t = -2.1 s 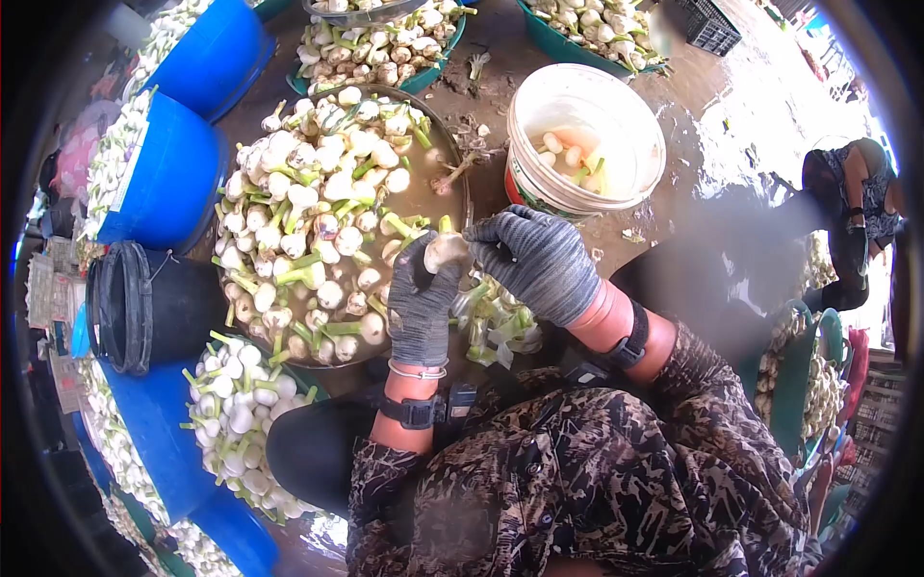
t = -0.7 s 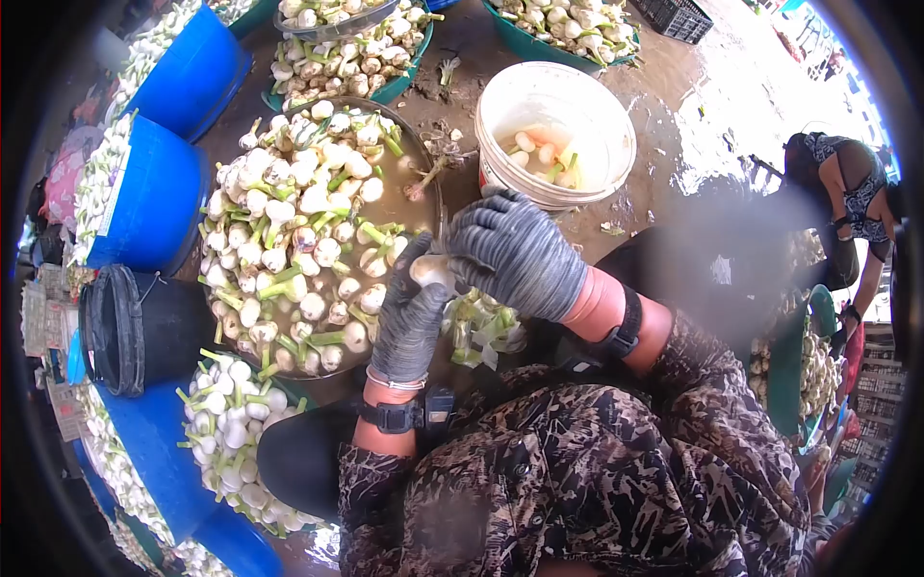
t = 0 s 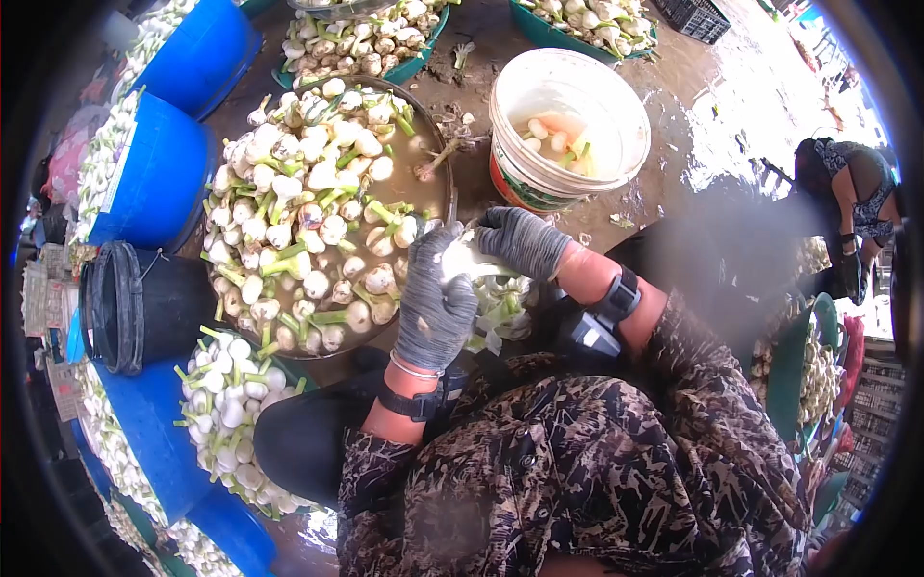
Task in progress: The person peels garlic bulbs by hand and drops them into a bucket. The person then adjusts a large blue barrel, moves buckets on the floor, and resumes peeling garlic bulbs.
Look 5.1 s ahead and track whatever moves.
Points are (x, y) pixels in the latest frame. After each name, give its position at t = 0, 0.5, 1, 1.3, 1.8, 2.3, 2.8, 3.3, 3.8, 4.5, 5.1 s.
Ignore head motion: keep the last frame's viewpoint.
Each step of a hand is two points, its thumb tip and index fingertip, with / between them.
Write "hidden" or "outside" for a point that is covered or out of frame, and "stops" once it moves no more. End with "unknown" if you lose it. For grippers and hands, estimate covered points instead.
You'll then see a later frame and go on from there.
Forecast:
garlic bulb with green stem: (380, 241) (380, 241) (374, 242) (381, 232) (435, 234) (448, 237) (439, 240) (443, 244) (436, 249) (462, 275) (437, 257)
left hand: (474, 271)/(458, 228) (451, 254)/(446, 238) (413, 259)/(419, 249) (354, 263)/(392, 251) (453, 240)/(435, 223) (452, 250)/(438, 220) (447, 249)/(424, 224) (458, 256)/(440, 228) (428, 266)/(436, 230) (484, 295)/(463, 232) (417, 245)/(432, 229)
right hand: (475, 240)/(477, 231) (467, 256)/(472, 243) (398, 233)/(394, 211) (405, 211)/(402, 214) (469, 231)/(471, 221) (495, 208)/(497, 208) (468, 227)/(477, 221) (476, 243)/(479, 232) (523, 192)/(530, 189) (472, 255)/(476, 248) (495, 298)/(497, 284)

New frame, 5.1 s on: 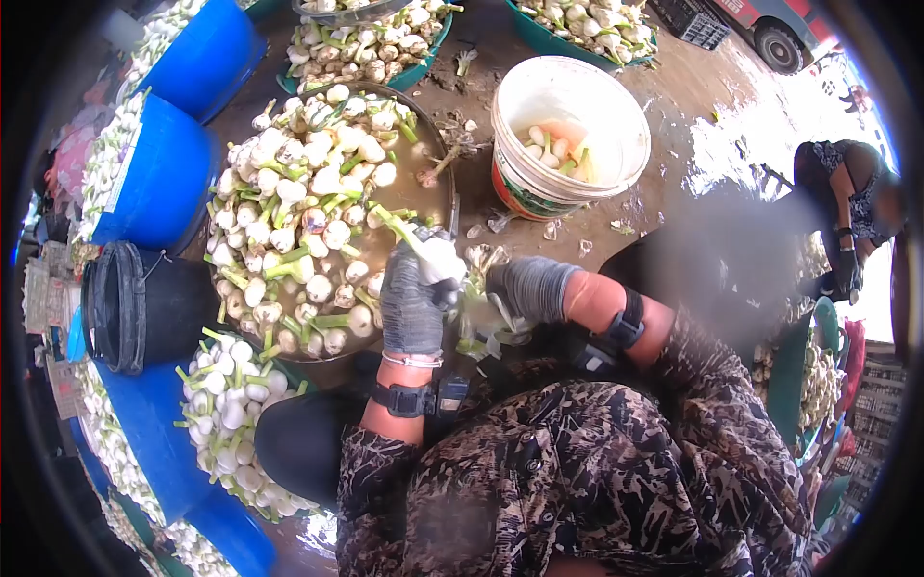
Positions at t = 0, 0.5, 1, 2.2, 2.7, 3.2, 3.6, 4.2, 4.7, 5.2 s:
garlic bulb with green stem: (439, 261) (435, 256) (535, 158) hidden hidden hidden hidden hidden hidden hidden
garlic bulb with green stem: (406, 235) (406, 235) (406, 235) (429, 234) (451, 237) (442, 242) (435, 235) (448, 240) (437, 239) (443, 246)
left hand: (419, 250)/(434, 234) (446, 263)/(428, 230) (450, 259)/(451, 248) (428, 247)/(418, 223) (459, 254)/(436, 226) (444, 257)/(423, 229) (434, 248)/(415, 219) (463, 249)/(443, 225) (427, 248)/(426, 216) (462, 252)/(440, 231)
right hand: (496, 303)/(498, 289) (483, 246)/(489, 241) (551, 156)/(555, 152) (440, 217)/(434, 217) (485, 219)/(492, 218) (471, 211)/(481, 210) (474, 221)/(476, 212) (477, 236)/(489, 231) (538, 183)/(538, 181) (476, 240)/(484, 231)

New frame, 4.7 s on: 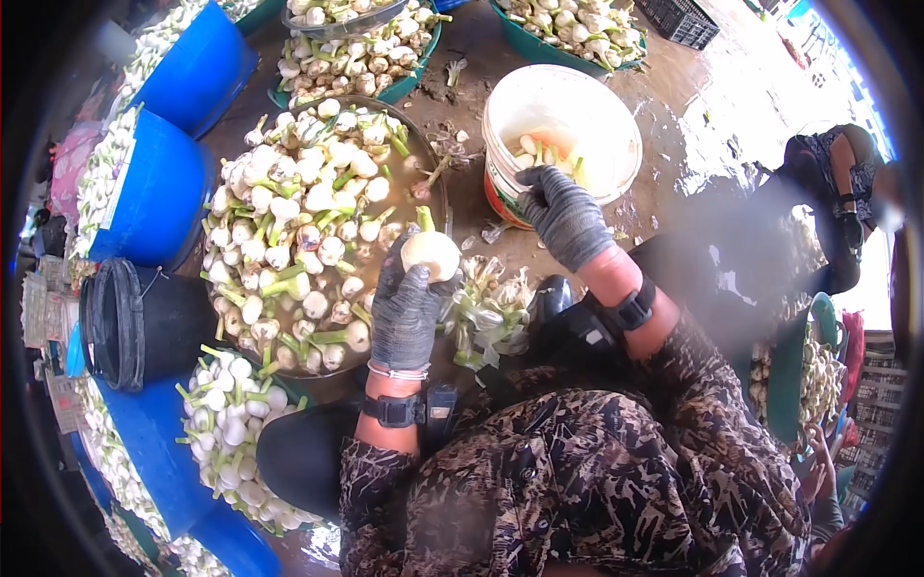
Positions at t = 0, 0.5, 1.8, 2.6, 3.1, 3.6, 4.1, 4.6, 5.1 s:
garlic bulb with green stem: (430, 255) (436, 261) (450, 280) (454, 279) (463, 283) (455, 277) (408, 259) hidden hidden
left hand: (421, 266)/(419, 233) (455, 269)/(433, 248) (467, 298)/(457, 250) (472, 307)/(440, 243) (478, 300)/(457, 249) (453, 276)/(466, 263) (406, 260)/(414, 245) (438, 432)/(482, 401) (347, 425)/(374, 413)
right hand: (529, 195)/(530, 194) (468, 257)/(476, 247) (472, 280)/(476, 265) (463, 275)/(473, 279) (477, 253)/(491, 246) (486, 284)/(497, 281) (487, 285)/(491, 254) (471, 157)/(473, 128) (404, 238)/(414, 230)

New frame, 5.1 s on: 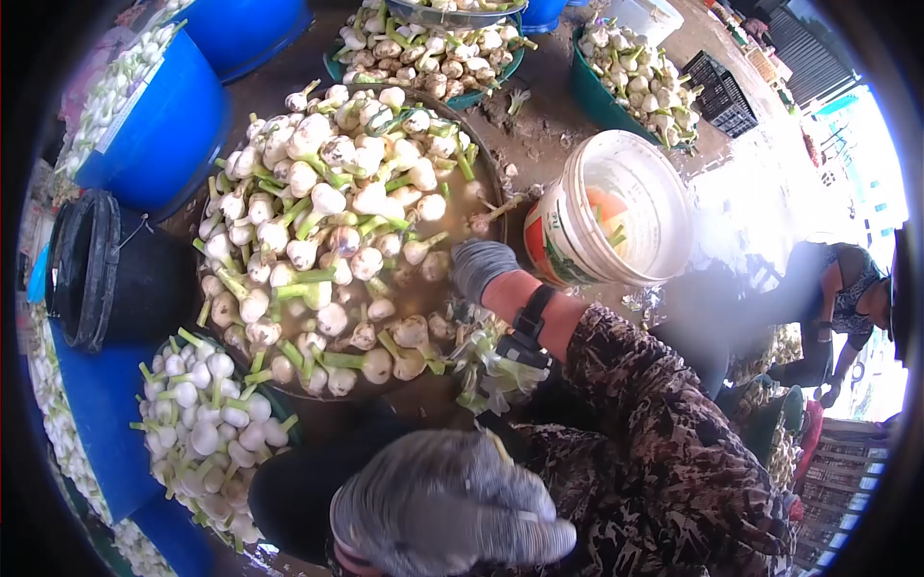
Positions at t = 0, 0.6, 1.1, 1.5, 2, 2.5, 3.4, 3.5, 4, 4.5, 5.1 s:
garlic bulb with green stem: hidden (501, 298) (508, 297) (508, 299) (524, 310) (502, 324) (529, 340) (542, 344) (541, 337) (494, 324) (515, 328)
left hand: (507, 533)/(553, 521) (478, 297)/(505, 282) (507, 301)/(485, 279) (510, 309)/(487, 281) (533, 324)/(519, 292) (514, 339)/(504, 294) (538, 349)/(531, 297) (566, 368)/(543, 298) (545, 347)/(541, 303) (485, 324)/(489, 297) (377, 291)/(403, 309)
right hand: (456, 272)/(465, 264) (535, 276)/(522, 274) (544, 297)/(551, 295) (552, 282)/(559, 278) (552, 301)/(557, 298) (575, 311)/(575, 292) (551, 343)/(551, 327) (561, 344)/(563, 327) (538, 360)/(523, 332) (573, 317)/(552, 300) (549, 358)/(546, 340)

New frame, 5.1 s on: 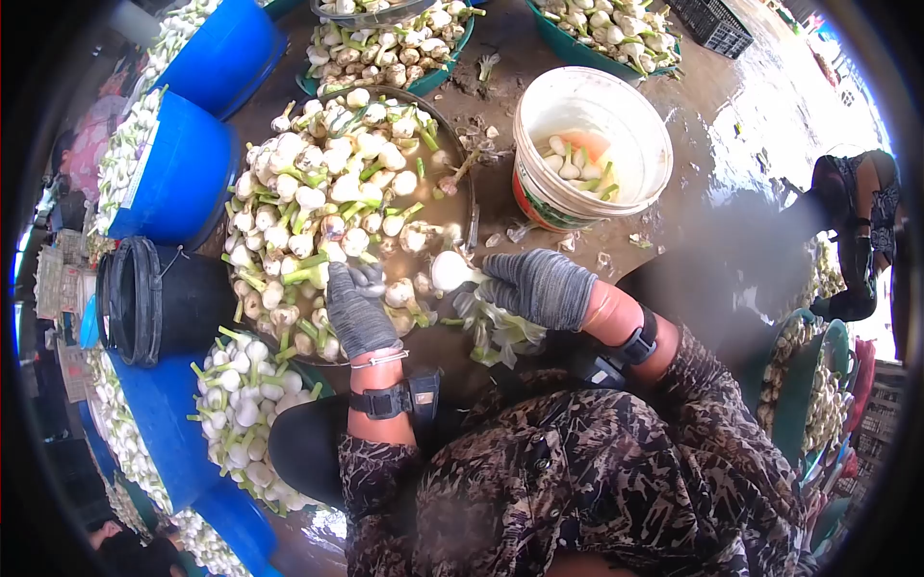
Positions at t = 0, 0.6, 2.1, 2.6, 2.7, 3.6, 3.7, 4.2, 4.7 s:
garlic bulb with green stem: (450, 270) (469, 194) hidden hidden hidden hidden hidden hidden hidden
garlic bulb with green stem: hidden hidden (416, 254) (444, 252) (444, 254) (461, 283) (467, 285) (482, 298) (410, 283)
left hand: (336, 259)/(360, 270) (410, 261)/(432, 271) (386, 260)/(415, 242) (458, 257)/(434, 236) (457, 259)/(434, 236) (472, 294)/(465, 250) (493, 306)/(478, 253) (491, 316)/(475, 257) (376, 273)/(404, 265)
right hand: (485, 293)/(489, 278) (489, 220)/(485, 246) (448, 251)/(426, 235) (473, 246)/(475, 238) (473, 245)/(480, 241) (485, 281)/(482, 262) (486, 278)/(488, 261) (491, 262)/(496, 251) (465, 322)/(460, 281)

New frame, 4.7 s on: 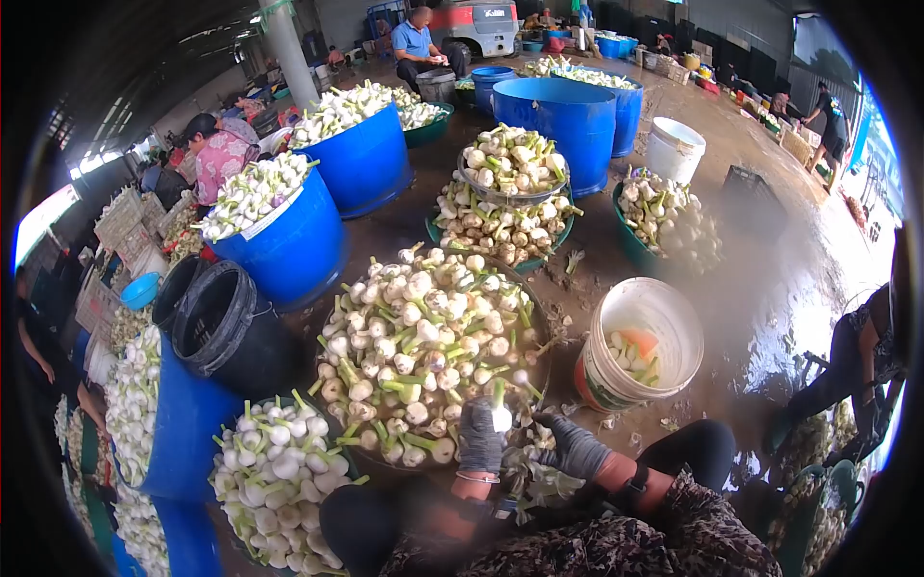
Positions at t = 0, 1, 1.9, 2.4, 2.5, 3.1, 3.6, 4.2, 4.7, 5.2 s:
garlic bulb with green stem: hidden hidden hidden (501, 368) (501, 389) (520, 401) (522, 402) (539, 413) (531, 419) (540, 430)
left hand: (480, 402)/(496, 404) (513, 430)/(520, 423) (506, 413)/(500, 400) (493, 401)/(470, 375) (508, 400)/(490, 376) (527, 413)/(514, 395) (521, 411)/(513, 391) (537, 422)/(531, 399) (524, 420)/(529, 397) (555, 446)/(541, 406)
right hand: (531, 454)/(532, 425) (496, 349)/(507, 330) (502, 336)/(508, 314) (494, 352)/(505, 377) (506, 364)/(509, 399) (543, 400)/(547, 396) (574, 381)/(576, 373) (567, 394)/(569, 391) (557, 415)/(555, 400) (562, 417)/(564, 413)

